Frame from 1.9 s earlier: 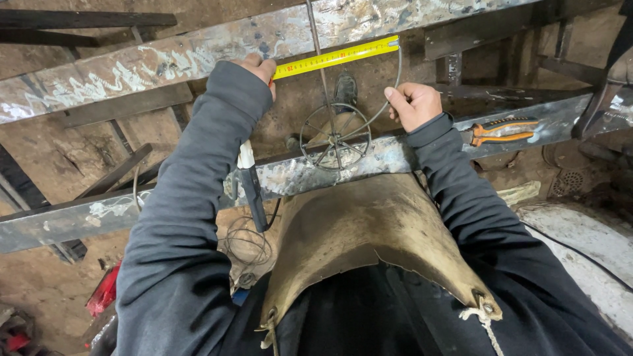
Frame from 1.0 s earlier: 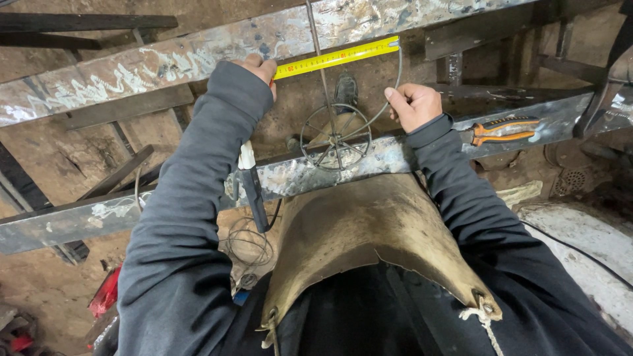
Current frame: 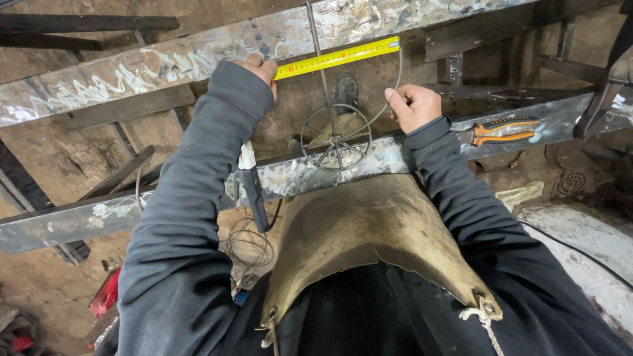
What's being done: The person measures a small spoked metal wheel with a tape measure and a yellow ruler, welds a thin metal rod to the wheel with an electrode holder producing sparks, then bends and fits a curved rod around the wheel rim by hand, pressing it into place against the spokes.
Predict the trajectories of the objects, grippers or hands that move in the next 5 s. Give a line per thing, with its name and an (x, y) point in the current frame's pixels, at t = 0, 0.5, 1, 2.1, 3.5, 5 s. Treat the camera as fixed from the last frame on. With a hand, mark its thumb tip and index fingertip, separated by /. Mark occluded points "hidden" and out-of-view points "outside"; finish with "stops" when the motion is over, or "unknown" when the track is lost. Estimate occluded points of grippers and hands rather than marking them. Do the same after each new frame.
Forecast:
red tape measure with yellow blade: (272, 82) (245, 68) (204, 53) (204, 69) stops
black and white electrode holder with electrode: (250, 182) (250, 182) (250, 182) (245, 253) (253, 281) (249, 281)
left hand: (270, 82)/(267, 70) (249, 71)/(235, 53) (215, 79)/(186, 63) (260, 263)/(250, 255) (262, 291)/(251, 278) (259, 291)/(249, 279)

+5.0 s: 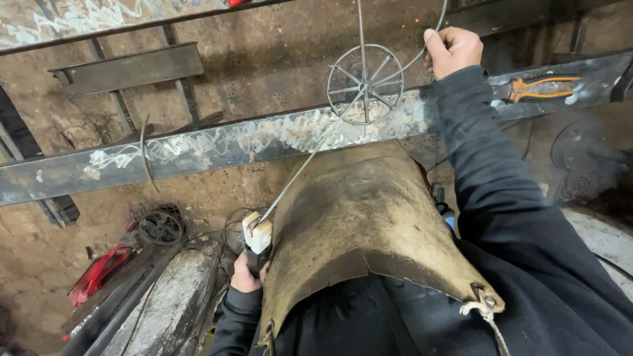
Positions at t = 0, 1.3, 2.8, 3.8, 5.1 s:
left hand: (268, 262)/(259, 247) (267, 262)/(255, 247) (267, 263)/(254, 247) (269, 263)/(255, 248) (264, 265)/(246, 251)

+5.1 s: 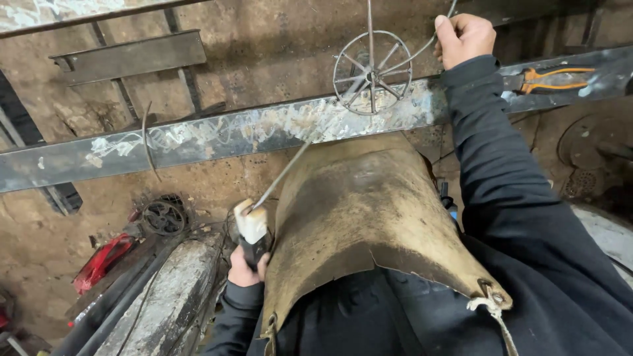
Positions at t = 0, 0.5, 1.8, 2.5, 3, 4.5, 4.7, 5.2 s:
left hand: (267, 256)/(250, 242) (270, 257)/(253, 241) (270, 255)/(258, 239) (271, 254)/(253, 238) (273, 255)/(272, 241) (274, 255)/(266, 241) (274, 253)/(274, 240) (265, 252)/(250, 234)
right hand: (441, 18)/(441, 37) (441, 16)/(440, 35) (443, 25)/(441, 34) (442, 18)/(448, 26) (443, 19)/(446, 37) (439, 17)/(444, 36) (442, 18)/(447, 26) (443, 20)/(448, 34)

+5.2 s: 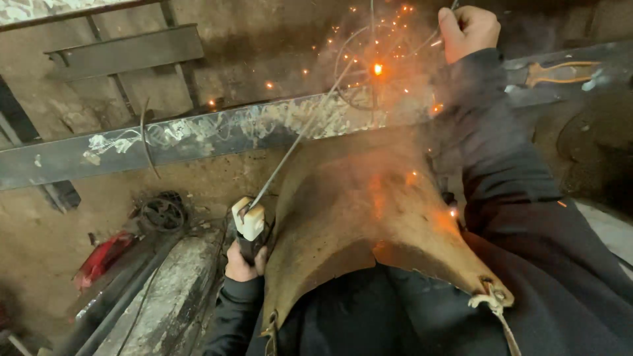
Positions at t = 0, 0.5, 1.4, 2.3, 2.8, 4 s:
black and white electrode holder with electrode: (248, 235) (243, 228) (228, 157) (236, 116) (268, 125) (268, 125)
thin curved metal rod: (435, 35) (434, 35) (439, 35) (444, 30) (455, 8) (453, 22)
left hand: (265, 249)/(250, 231) (259, 244)/(238, 231) (241, 178)/(220, 169) (247, 147)/(227, 153) outside outside
right hand: (446, 13)/(451, 28) (445, 13)/(445, 33) (450, 9)/(449, 30) (452, 22)/(452, 25) (478, 8)/(480, 19) (460, 6)/(456, 6)

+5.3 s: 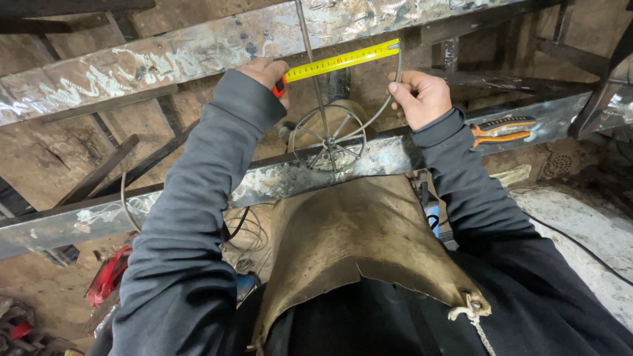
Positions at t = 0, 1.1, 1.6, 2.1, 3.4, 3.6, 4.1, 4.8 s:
red tape measure with yellow blade: (278, 88) (307, 75) (307, 78) (307, 79) (282, 84) (284, 84) (250, 72) (207, 51)
left hand: (281, 91)/(284, 69) (310, 79)/(318, 58) (310, 78)/(316, 59) (309, 80)/(316, 64) (282, 85)/(286, 64) (283, 85)/(285, 65) (248, 68)/(248, 66) (303, 65)/(275, 72)

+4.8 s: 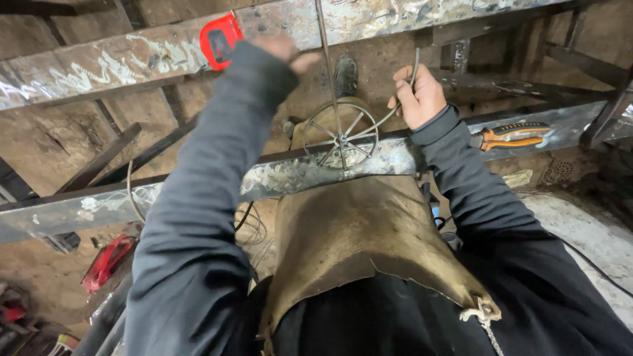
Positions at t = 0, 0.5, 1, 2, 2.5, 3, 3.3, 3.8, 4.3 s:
left hand: (318, 62)/(289, 68) (333, 63)/(306, 58) (334, 62)/(310, 56) (335, 61)/(311, 55) (335, 63)/(313, 63) (335, 63)/(314, 59) (334, 61)/(314, 57) (334, 60)/(313, 55) (332, 59)/(309, 56)
right hand: (401, 83)/(398, 80) (400, 82)/(397, 80) (399, 80)/(398, 78) (398, 79)/(397, 77) (397, 79)/(394, 76) (396, 82)/(394, 81) (397, 84)/(395, 82) (396, 83)/(397, 81) (385, 113)/(435, 54)

